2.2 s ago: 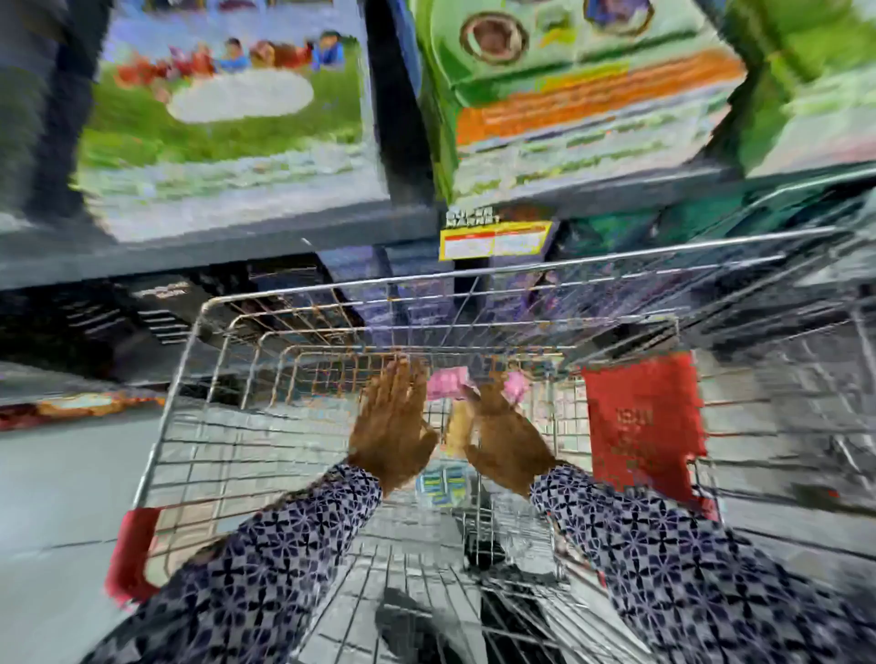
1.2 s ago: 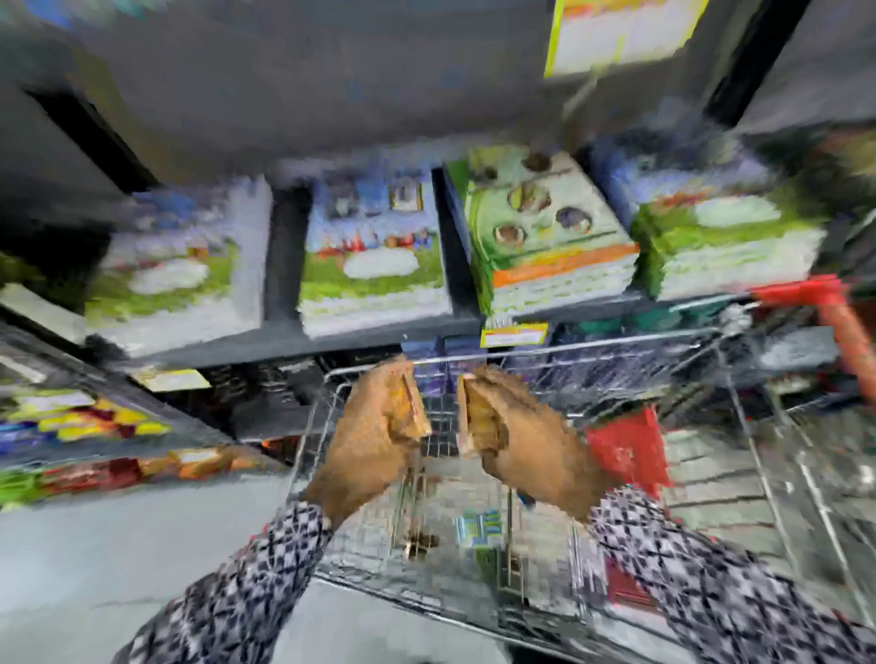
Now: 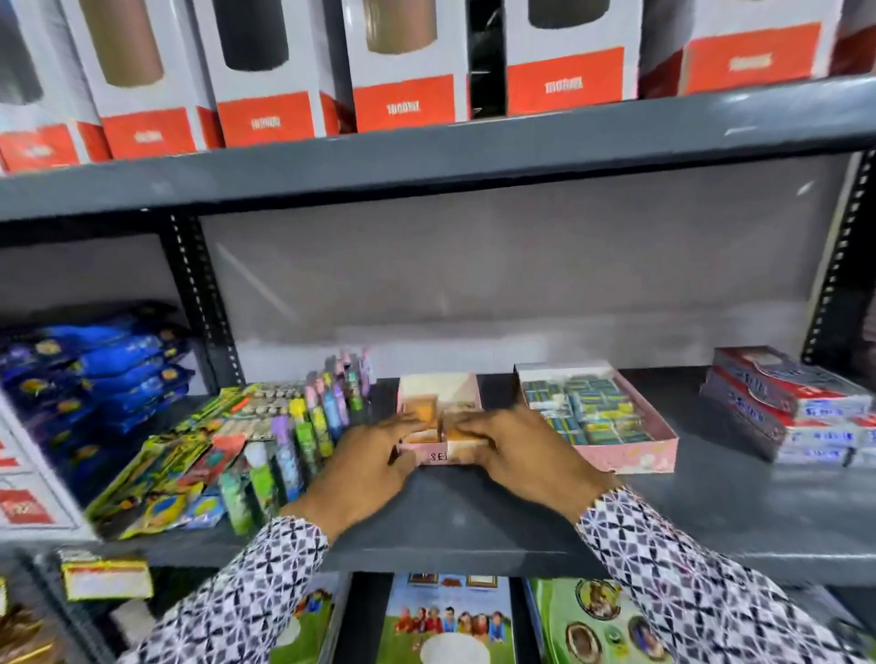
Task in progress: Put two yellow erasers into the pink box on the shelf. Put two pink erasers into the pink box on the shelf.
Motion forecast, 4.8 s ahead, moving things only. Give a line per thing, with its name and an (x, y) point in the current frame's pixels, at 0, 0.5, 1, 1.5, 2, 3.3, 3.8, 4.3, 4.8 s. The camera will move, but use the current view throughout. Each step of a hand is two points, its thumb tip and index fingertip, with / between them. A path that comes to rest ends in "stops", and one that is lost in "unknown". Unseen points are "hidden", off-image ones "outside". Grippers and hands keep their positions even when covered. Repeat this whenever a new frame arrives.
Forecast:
pink eraser pack: outside outside outside outside outside outside outside (418, 519) (420, 405)
pink eraser pack: outside outside outside outside outside outside outside (503, 541) (462, 406)
left hand: (418, 455)/(427, 415) (426, 429)/(428, 408) (419, 428)/(424, 414) outside/(405, 576) outside outside outside (428, 594)/(431, 468) (425, 426)/(430, 394)
right hand: (475, 450)/(448, 423) (469, 412)/(453, 400) (478, 426)/(462, 420) outside/(503, 578) outside outside outside (487, 601)/(475, 489) (470, 426)/(454, 406)

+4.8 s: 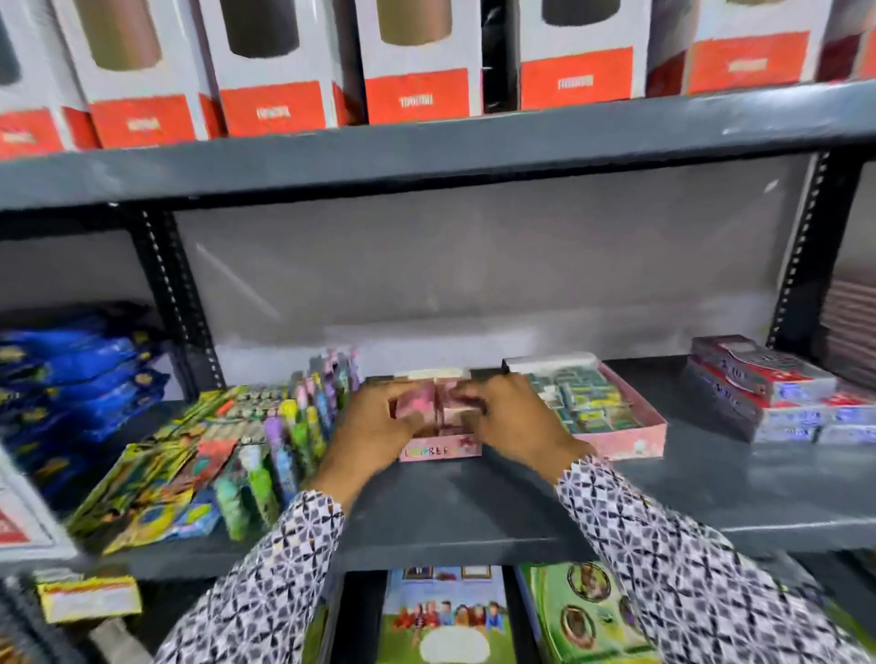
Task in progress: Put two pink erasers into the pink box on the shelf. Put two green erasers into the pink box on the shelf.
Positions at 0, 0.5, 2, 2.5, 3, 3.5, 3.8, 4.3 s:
green and blue eraser pack: hidden hidden outside outside (475, 602) (563, 393) (565, 413) (563, 411)
green and blue eraser pack: hidden hidden outside outside (642, 600) (657, 395) (652, 418) (605, 417)
left hand: (423, 423)/(426, 391) (418, 418)/(417, 379) outside outside outside/(468, 543) (584, 403)/(541, 411) (569, 411)/(548, 427) (569, 414)/(552, 425)
right hand: (468, 420)/(451, 402) (458, 429)/(458, 384) outside outside (593, 599)/(611, 489) (618, 404)/(642, 393) (631, 424)/(629, 418) (625, 426)/(600, 427)

